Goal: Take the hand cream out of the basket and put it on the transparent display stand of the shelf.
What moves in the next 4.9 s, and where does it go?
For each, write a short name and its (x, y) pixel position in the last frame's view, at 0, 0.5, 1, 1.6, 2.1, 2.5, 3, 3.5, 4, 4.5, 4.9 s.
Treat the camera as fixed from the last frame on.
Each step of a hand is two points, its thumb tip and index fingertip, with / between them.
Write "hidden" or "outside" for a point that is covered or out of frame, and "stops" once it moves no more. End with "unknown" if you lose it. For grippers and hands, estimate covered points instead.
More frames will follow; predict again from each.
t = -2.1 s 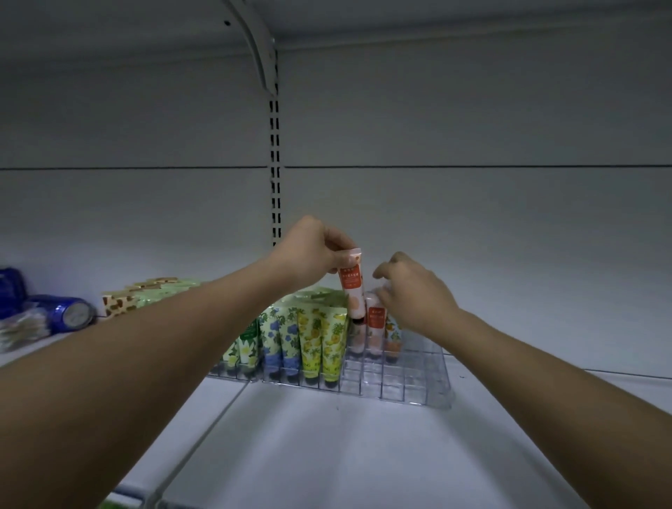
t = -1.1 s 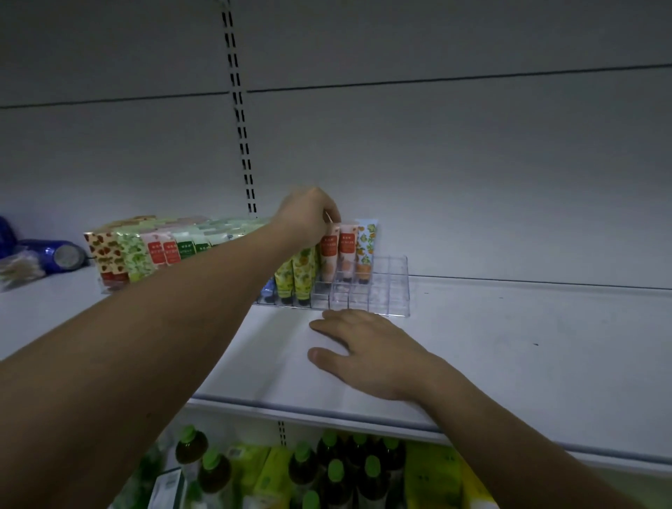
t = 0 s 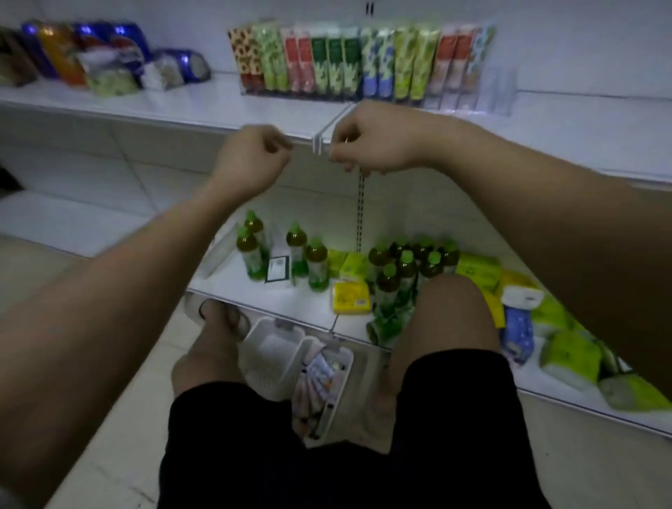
pink peach hand cream tube: hidden hidden hidden (311, 380) (291, 320) (279, 228) (344, 22) outside (454, 16) (450, 31) (446, 51)
pink peach hand cream tube: hidden hidden hidden (320, 373) (318, 318) (318, 227) (421, 12) (482, 1) (469, 42) (459, 61) (460, 65)
left hand: (286, 152)/(293, 149) (290, 337)/(296, 337) (297, 377)/(285, 378) (307, 368)/(311, 378) (301, 316)/(288, 318) (277, 206)/(279, 222) outside outside outside outside (457, 14)/(461, 12)
right hand: (327, 148)/(339, 167) (309, 327)/(319, 334) (310, 374)/(309, 381) (314, 373)/(311, 377) (299, 299)/(298, 312) (307, 206)/(303, 223) outside outside (485, 2)/(479, 4) (470, 22)/(466, 23) (502, 8)/(496, 16)

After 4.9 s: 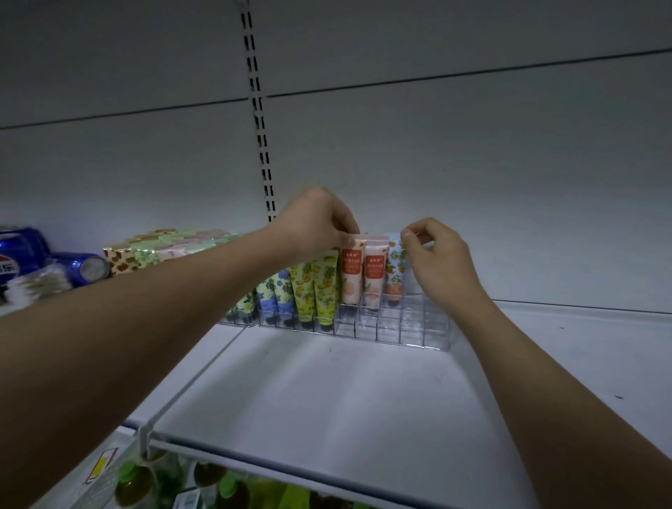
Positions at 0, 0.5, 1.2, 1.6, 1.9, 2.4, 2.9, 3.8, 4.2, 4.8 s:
left hand: (354, 239)/(359, 236) (357, 231)/(358, 221) (144, 303)/(160, 305) outside outside outside outside outside outside outside
right hand: (408, 228)/(403, 234) (402, 229)/(397, 236) (175, 282)/(199, 287) outside outside outside outside outside outside (61, 471)/(46, 501)

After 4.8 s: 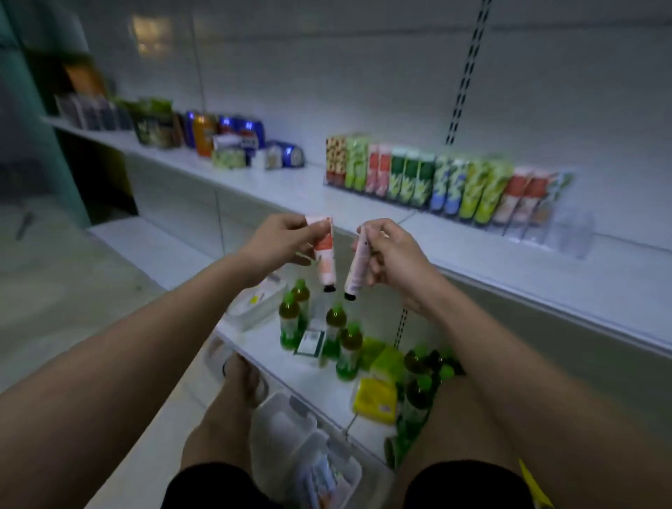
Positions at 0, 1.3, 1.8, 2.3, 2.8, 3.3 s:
pink peach hand cream tube: (323, 252) (513, 149) (524, 156) (533, 175) (536, 178) (531, 180)
pink peach hand cream tube: (358, 262) (540, 182) (531, 195) stops
left hand: (327, 224)/(326, 243) (506, 135)/(509, 129) (517, 142)/(519, 138) (524, 158)/(527, 152) (528, 158)/(532, 152) (522, 161)/(529, 158)
right hand: (367, 227)/(358, 238) (552, 152)/(550, 155) (561, 157)/(562, 146) (583, 264)/(602, 258) stops

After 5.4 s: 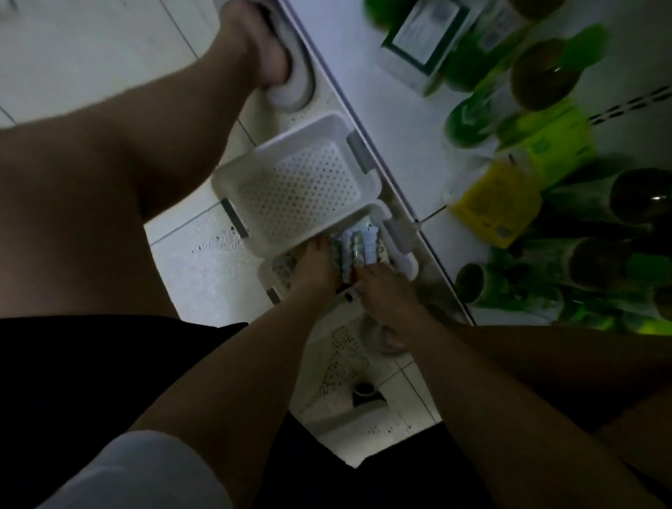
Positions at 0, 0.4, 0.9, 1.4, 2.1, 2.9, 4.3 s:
pink peach hand cream tube: hidden (360, 284) (420, 244) hidden hidden hidden hidden
left hand: (341, 262)/(333, 232) (335, 268)/(330, 247) (372, 203)/(374, 222) unknown
right hand: (359, 287)/(360, 268) (355, 285)/(355, 280) (416, 237)/(420, 260) unknown

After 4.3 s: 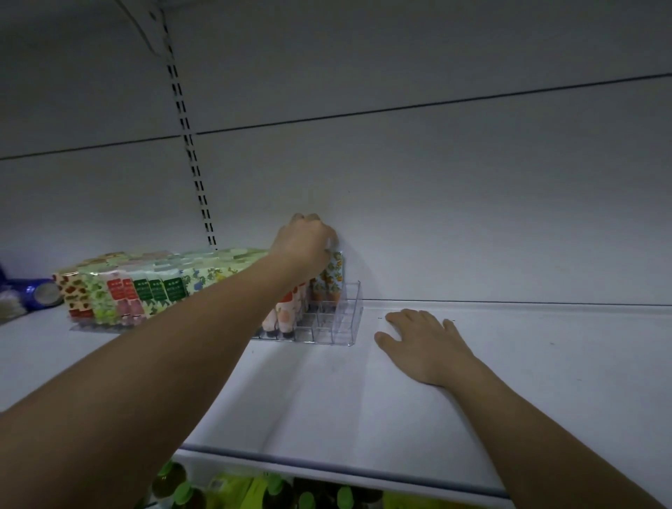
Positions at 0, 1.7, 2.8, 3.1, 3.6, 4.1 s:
blue orange-print hand cream tube: hidden hidden outside outside outside (152, 257)
blue orange-print hand cream tube: hidden hidden outside outside outside (174, 235)
left hand: (328, 244)/(333, 239) outside outside outside outside (123, 232)/(119, 213)
right hand: (380, 330)/(386, 314) outside outside outside outside (209, 197)/(200, 203)

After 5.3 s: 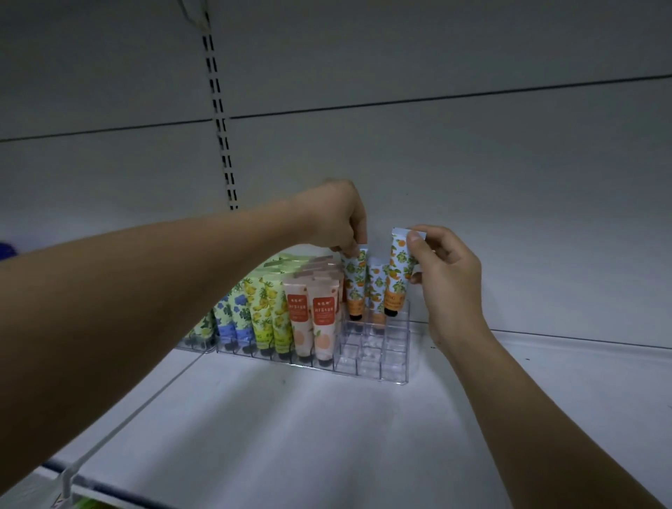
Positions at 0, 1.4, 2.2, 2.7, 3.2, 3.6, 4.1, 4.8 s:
blue orange-print hand cream tube: (356, 281) (347, 309) stops
blue orange-print hand cream tube: (400, 271) (359, 308) (364, 317) stops
left hand: (357, 249)/(360, 243) (340, 415)/(340, 383) outside outside outside outside outside outside
right hand: (411, 235)/(406, 232) (384, 267)/(381, 264) outside outside outside outside outside outside

